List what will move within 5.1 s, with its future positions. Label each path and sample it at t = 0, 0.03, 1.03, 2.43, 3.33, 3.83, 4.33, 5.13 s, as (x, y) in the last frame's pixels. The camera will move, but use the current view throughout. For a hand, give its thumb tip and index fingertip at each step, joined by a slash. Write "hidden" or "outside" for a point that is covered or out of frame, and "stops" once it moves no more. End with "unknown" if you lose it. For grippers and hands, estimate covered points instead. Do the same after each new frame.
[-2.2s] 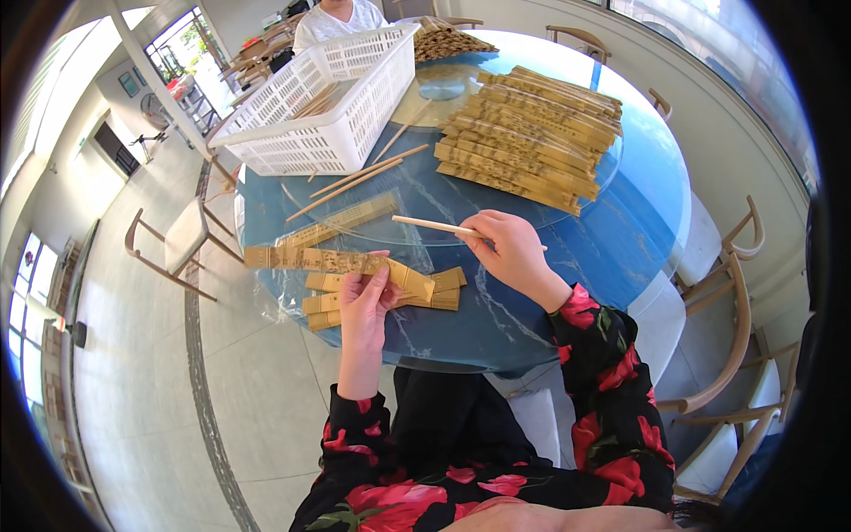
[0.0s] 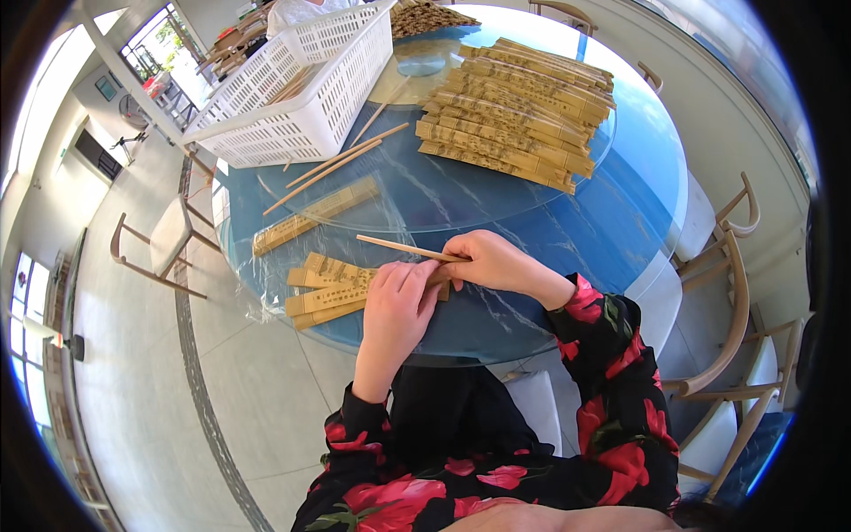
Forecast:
printed tan paper chopstick sleeve: (362, 291) (362, 291) (352, 293) (355, 253) (363, 245) (365, 265) (323, 274) (332, 280)
wooden chopstick: (432, 254) (433, 254) (498, 236) (501, 268) (439, 260) (440, 264) (449, 246) (430, 259)
left hand: (431, 286)/(434, 262) (432, 286)/(434, 262) (419, 276)/(418, 258) (406, 267)/(407, 266) (400, 268)/(402, 263) (421, 282)/(423, 270) (369, 276)/(366, 267) (399, 282)/(404, 277)
right hand: (441, 270)/(446, 272) (441, 271)/(446, 273) (502, 238)/(494, 235) (450, 277)/(423, 260) (446, 265)/(421, 251) (442, 267)/(411, 243) (477, 244)/(475, 243) (454, 258)/(459, 266)

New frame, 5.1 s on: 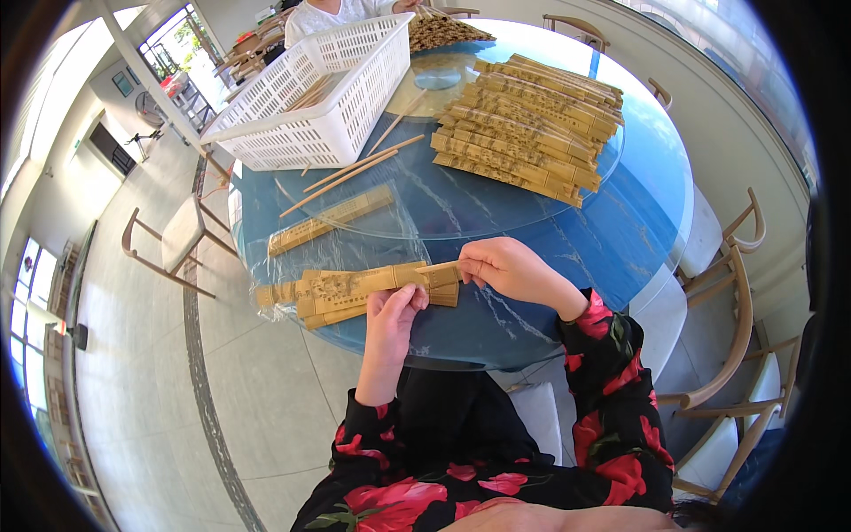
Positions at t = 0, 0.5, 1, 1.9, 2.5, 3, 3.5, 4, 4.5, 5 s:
printed tan paper chopstick sleeve: (343, 285) (357, 283) (367, 285) (366, 274) (373, 277) (323, 289) (320, 296) (324, 293) (326, 285) (329, 283)
wooden chopstick: (339, 182) (339, 182) (339, 182) (329, 188) (356, 182) (452, 227) (454, 235) (447, 256) (417, 270) hidden
left hand: (408, 288)/(413, 285) (428, 298)/(430, 283) (362, 275)/(376, 270) (385, 262)/(396, 264) (373, 266)/(387, 267) (310, 282)/(324, 280) (303, 290)/(317, 287) (321, 286)/(332, 279) (345, 277)/(348, 272) (337, 278)/(346, 272)
right hand: (462, 267)/(467, 275) (447, 285)/(450, 289) (453, 297)/(458, 298) (374, 190)/(368, 185) (410, 180)/(392, 171) (484, 224)/(466, 220) (481, 238)/(466, 233) (464, 259)/(446, 245) (442, 275)/(427, 253) (464, 274)/(424, 242)

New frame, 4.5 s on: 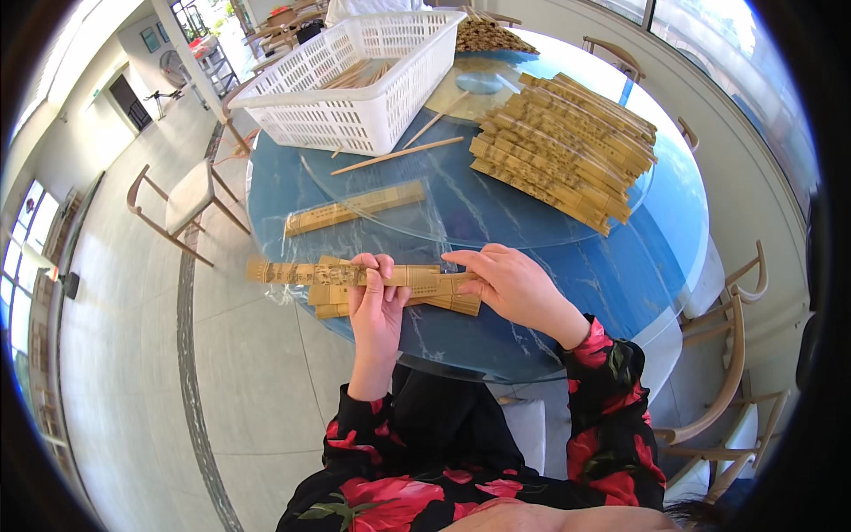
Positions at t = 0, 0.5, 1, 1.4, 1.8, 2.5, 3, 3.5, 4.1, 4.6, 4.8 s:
printed tan paper chopstick sleeve: (343, 274) (346, 273) (369, 267) (382, 270) (394, 262) (363, 273) (461, 164) (564, 185) stops
left hand: (364, 269)/(369, 265) (356, 269)/(366, 264) (387, 268)/(397, 267) (399, 273)/(411, 272) (409, 274)/(421, 277) (411, 279)/(419, 278) (428, 286)/(440, 263) (443, 290)/(455, 274) (326, 79)/(324, 73) (311, 124)/(303, 102) (299, 123)/(293, 107)
right hand: (465, 282)/(453, 257) (487, 284)/(453, 246) (459, 312)/(430, 276) (460, 328)/(427, 287) (457, 333)/(429, 302) (450, 298)/(440, 287) (555, 194)/(551, 204) (632, 167)/(640, 157) (481, 257)/(466, 237) (481, 295)/(464, 273) (483, 314)/(466, 289)

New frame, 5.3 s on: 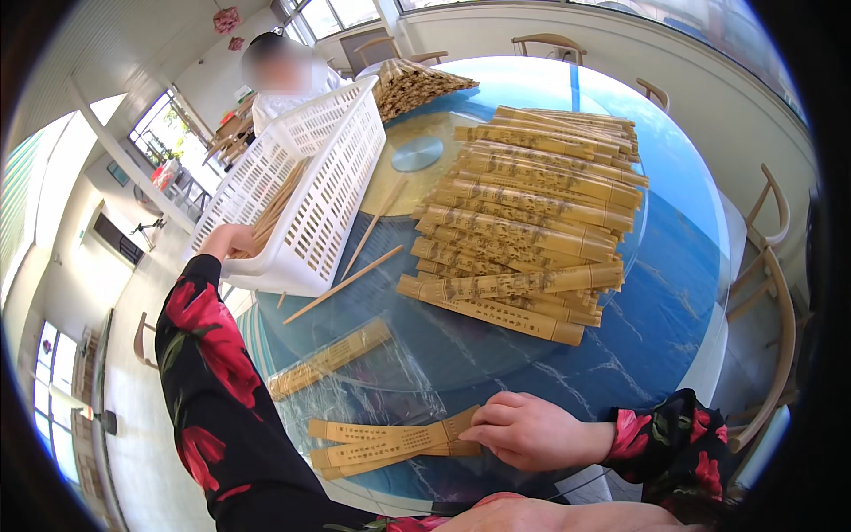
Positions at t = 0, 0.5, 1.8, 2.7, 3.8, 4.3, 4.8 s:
bunch of wooden chopsticks: (265, 226) (263, 209) (250, 369) (356, 320) (342, 349) stops
printed tan paper chopstick sleeve: (396, 444) (396, 444) (396, 444) (396, 444) (371, 443) stops
left hand: (253, 257)/(250, 252) (245, 229)/(245, 214) (245, 393)/(232, 368) (357, 338)/(332, 323) (397, 436)/(382, 419) (395, 437)/(382, 419) (378, 426)/(380, 417)
right hand: (489, 448)/(466, 435) (486, 442)/(465, 434) (464, 405)/(450, 403) (467, 399)/(452, 397) (437, 429)/(425, 409) stops

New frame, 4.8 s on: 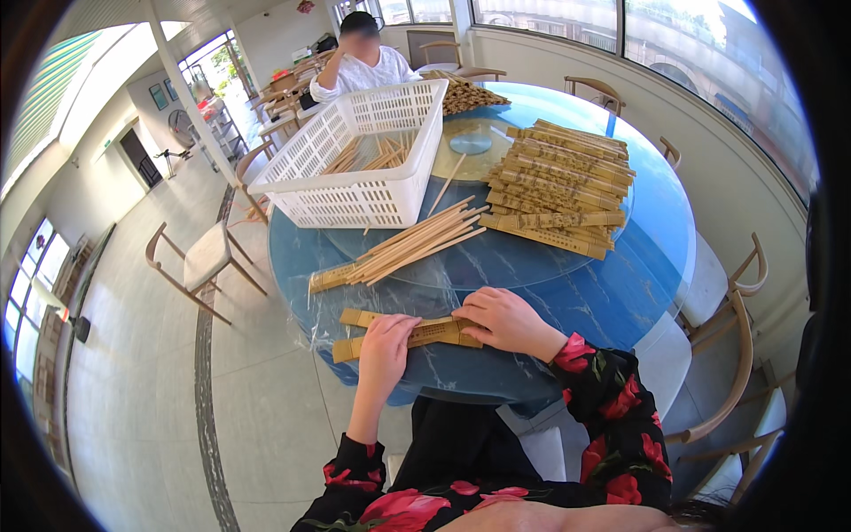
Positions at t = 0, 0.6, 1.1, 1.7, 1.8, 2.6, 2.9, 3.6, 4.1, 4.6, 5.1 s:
printed tan paper chopstick sleeve: (412, 329) (365, 296) (386, 298) (371, 324) (368, 325) (389, 314) (392, 309) (393, 297) (403, 300) (401, 313) (390, 339)
left hand: (410, 331)/(415, 322) (351, 281)/(354, 291) (376, 288)/(373, 288) (422, 314)/(419, 314) (422, 314)/(419, 315) (433, 318)/(428, 316) (446, 321)/(438, 315) (453, 322)/(459, 299) (453, 325)/(458, 300) (364, 324)/(362, 293) (456, 342)/(449, 317)
right hand: (466, 332)/(456, 315) (450, 290)/(435, 281) (457, 304)/(457, 318) (459, 312)/(444, 322) (458, 313)/(444, 322) (455, 324)/(453, 327) (458, 317)/(455, 317) (464, 315)/(468, 316) (463, 313)/(467, 315) (475, 297)/(474, 299) (462, 324)/(462, 328)

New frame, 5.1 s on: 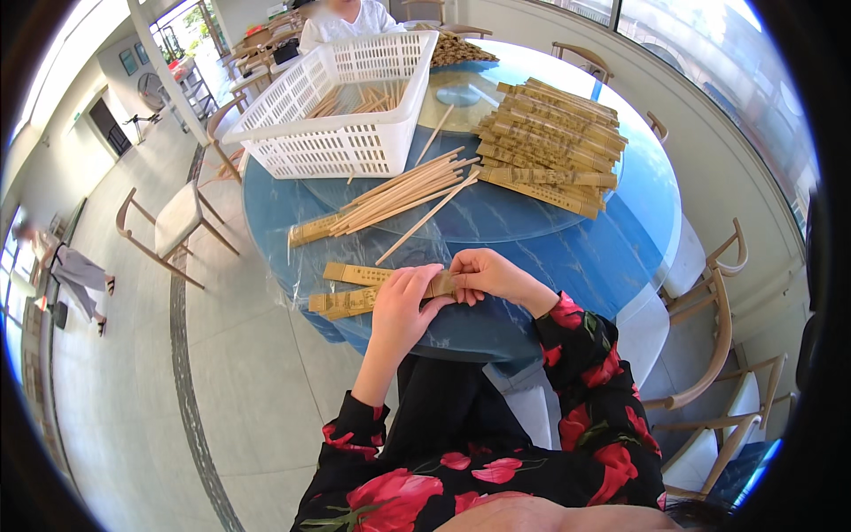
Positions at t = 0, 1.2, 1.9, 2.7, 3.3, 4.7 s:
printed tan paper chopstick sleeve: (376, 295) (386, 293) (364, 302) (360, 315) (364, 307) (362, 270)
wooden chopstick: (429, 217) (416, 220) (489, 220) (482, 238) (473, 248) hidden
left hand: (443, 297)/(437, 271) (444, 291)/(438, 270) (425, 284)/(414, 265) (409, 277)/(409, 274) (419, 279)/(419, 276) (400, 268)/(411, 259)
right hand: (450, 279)/(449, 283) (439, 219)/(433, 213) (514, 226)/(496, 222) (499, 247)/(481, 243) (483, 263)/(466, 249) (461, 280)/(453, 285)

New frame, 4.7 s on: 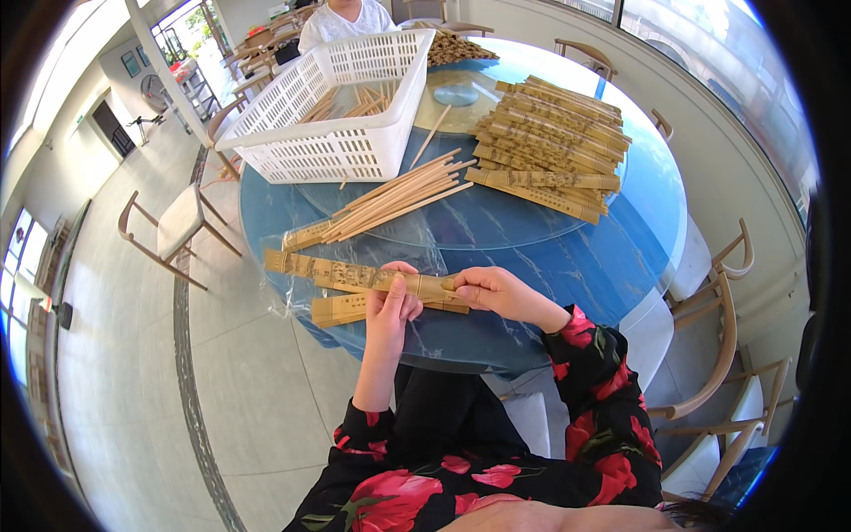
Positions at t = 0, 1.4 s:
right hand: (457, 288)/(449, 293) (451, 215)/(440, 200)

